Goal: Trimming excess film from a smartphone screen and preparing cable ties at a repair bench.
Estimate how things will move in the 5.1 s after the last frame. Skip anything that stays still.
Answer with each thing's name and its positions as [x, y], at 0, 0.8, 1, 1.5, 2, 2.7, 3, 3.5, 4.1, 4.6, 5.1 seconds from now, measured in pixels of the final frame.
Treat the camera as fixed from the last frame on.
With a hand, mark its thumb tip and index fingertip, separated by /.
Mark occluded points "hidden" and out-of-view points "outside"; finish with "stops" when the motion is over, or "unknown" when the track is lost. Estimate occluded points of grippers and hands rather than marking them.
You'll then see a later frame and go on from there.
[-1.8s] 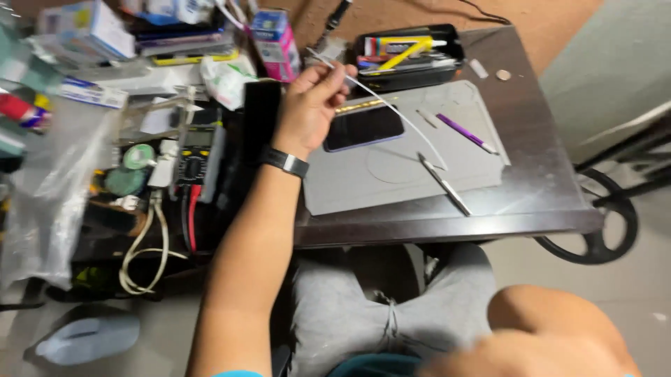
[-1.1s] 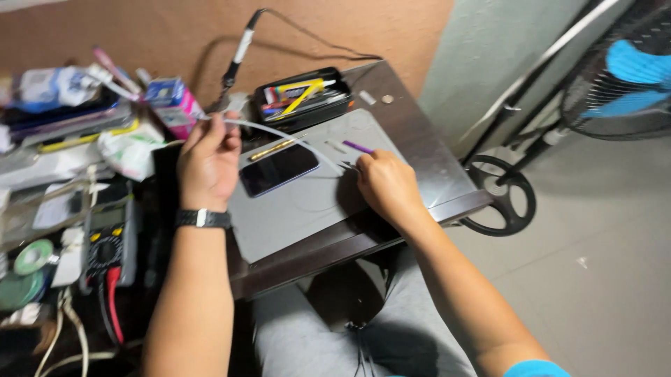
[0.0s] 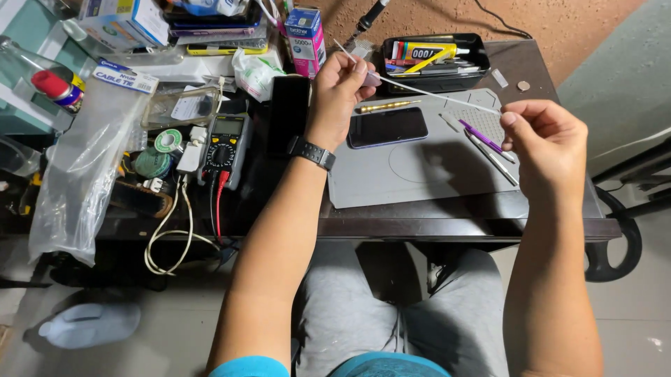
white nylon cable tie: [419, 91] [404, 145] [398, 142] [399, 138] [398, 141] [399, 142] [399, 143] [395, 157] [400, 173] [411, 154] [416, 128]
small clear suction cup: [371, 80] [385, 113] [389, 123] [397, 143] [394, 148] [396, 148] [393, 148] [385, 162] [391, 180] [387, 166] [390, 156]
left hand: [363, 64]/[360, 69] [416, 100]/[421, 96] [422, 99]/[426, 99] [422, 101]/[426, 102] [422, 98]/[426, 99] [422, 102]/[428, 102] [423, 104]/[429, 104] [425, 98]/[428, 98] [429, 103]/[425, 111] [426, 107]/[418, 119] [422, 105]/[414, 117]
right hand: [504, 114]/[507, 109] [448, 95]/[453, 81] [449, 98]/[451, 87] [446, 100]/[448, 90] [446, 101]/[447, 90] [445, 101]/[448, 92] [437, 105]/[442, 95] [430, 109]/[433, 104] [432, 106]/[434, 104] [474, 91]/[475, 96] [502, 89]/[504, 94]

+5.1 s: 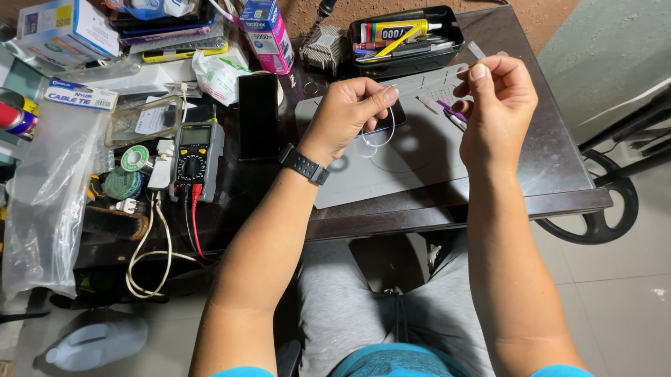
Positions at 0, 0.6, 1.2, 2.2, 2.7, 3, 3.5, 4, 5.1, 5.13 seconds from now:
white nylon cable tie: [392, 117] [405, 94] [422, 91] [433, 83] [404, 63] [386, 85] [372, 91] [362, 77] [483, 74] [486, 75]
small clear suction cup: [368, 150] [370, 144] [375, 138] [378, 124] [400, 119] [412, 120] [427, 126] [419, 127] [413, 152] [414, 152]
left hand: [395, 92]/[389, 106] [395, 93]/[389, 106] [394, 94]/[390, 106] [388, 90]/[387, 97] [397, 88]/[400, 83] [409, 111]/[407, 109] [414, 117]/[411, 128] [406, 103]/[402, 121] [420, 127]/[422, 125] [419, 127]/[422, 123]
right hand: [477, 66]/[480, 71] [500, 63]/[503, 68] [521, 65]/[522, 69] [526, 78]/[531, 75] [401, 119]/[417, 87] [416, 124]/[422, 96] [422, 133]/[422, 106] [422, 128]/[428, 107] [433, 111]/[434, 114] [434, 110]/[435, 114]

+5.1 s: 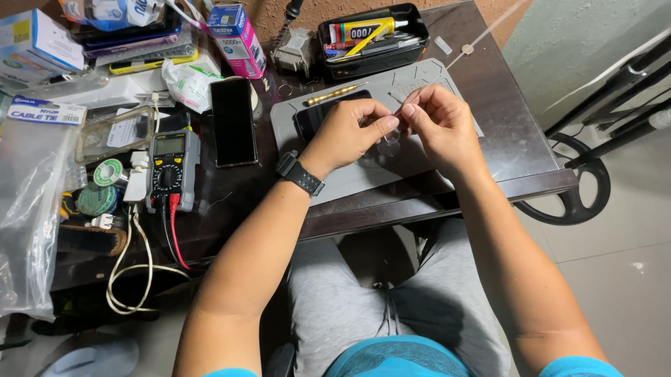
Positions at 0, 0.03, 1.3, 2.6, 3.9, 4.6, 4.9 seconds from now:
white nylon cable tie: [449, 66] [452, 67] [462, 81] [379, 63] [421, 69] [472, 90] [472, 87]
small clear suction cup: [389, 147] [390, 146] [389, 144] [391, 115] [389, 153] [389, 145] [390, 145]
left hand: [394, 121]/[396, 119] [393, 122]/[395, 118] [393, 110]/[393, 109] [390, 107]/[391, 106] [391, 132]/[392, 141] [393, 113]/[395, 113] [392, 113]/[394, 113]
right hand: [405, 105]/[406, 108] [406, 105]/[407, 108] [406, 105]/[406, 104] [399, 113]/[398, 114] [393, 117]/[393, 107] [396, 112]/[397, 110] [396, 111]/[396, 108]

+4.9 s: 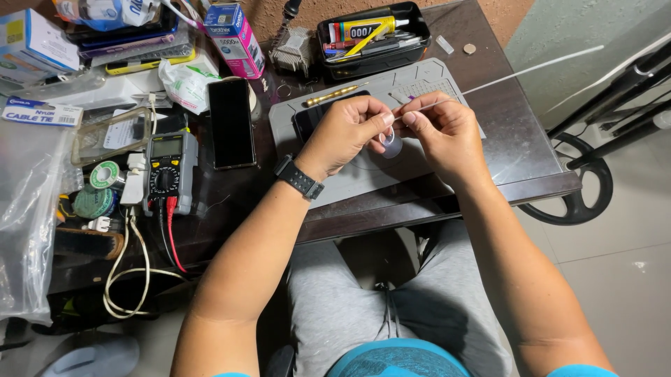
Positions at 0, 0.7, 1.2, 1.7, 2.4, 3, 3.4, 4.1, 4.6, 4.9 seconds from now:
white nylon cable tie: [474, 89] [460, 75] [409, 46] [373, 65] [338, 63] [373, 48] [412, 40] [462, 73] [481, 93] [479, 80]
small clear suction cup: [390, 148] [383, 140] [394, 132] [397, 129] [402, 135] [390, 130] [388, 133] [395, 136] [389, 139] [389, 142]
left hand: [392, 115]/[395, 115] [385, 107]/[388, 104] [391, 114]/[390, 105] [392, 127]/[394, 126] [390, 118]/[393, 132] [375, 106]/[382, 128] [375, 104]/[380, 128] [392, 119]/[393, 131] [394, 118]/[393, 115] [394, 118]/[395, 114]
right hand: [396, 113]/[396, 110] [402, 116]/[400, 103] [394, 124]/[395, 112] [396, 118]/[399, 107] [401, 120]/[395, 109] [390, 132]/[389, 122] [391, 132]/[390, 122] [398, 117]/[393, 111] stops

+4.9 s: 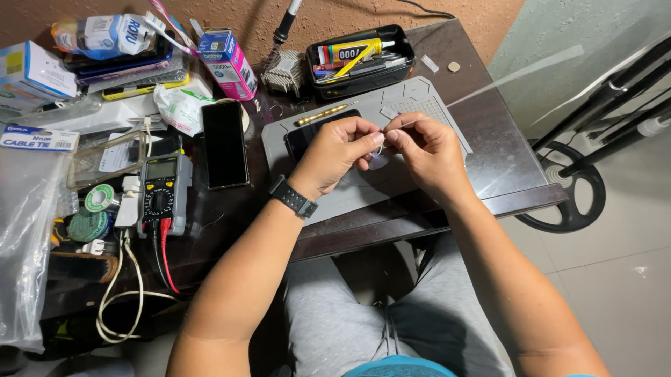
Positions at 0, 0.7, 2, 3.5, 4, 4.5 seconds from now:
white nylon cable tie: [461, 98] [469, 104] [444, 89] [143, 257] outside outside
small clear suction cup: [377, 159] [377, 160] [378, 156] [150, 260] [14, 302] outside
left hand: [382, 136]/[383, 131] [382, 139]/[383, 133] [380, 137]/[382, 131] [123, 249]/[129, 243] outside/[8, 289] outside
right hand: [386, 133]/[384, 130] [393, 128]/[391, 128] [393, 128]/[391, 126] [152, 243]/[143, 243] outside [2, 261]/outside

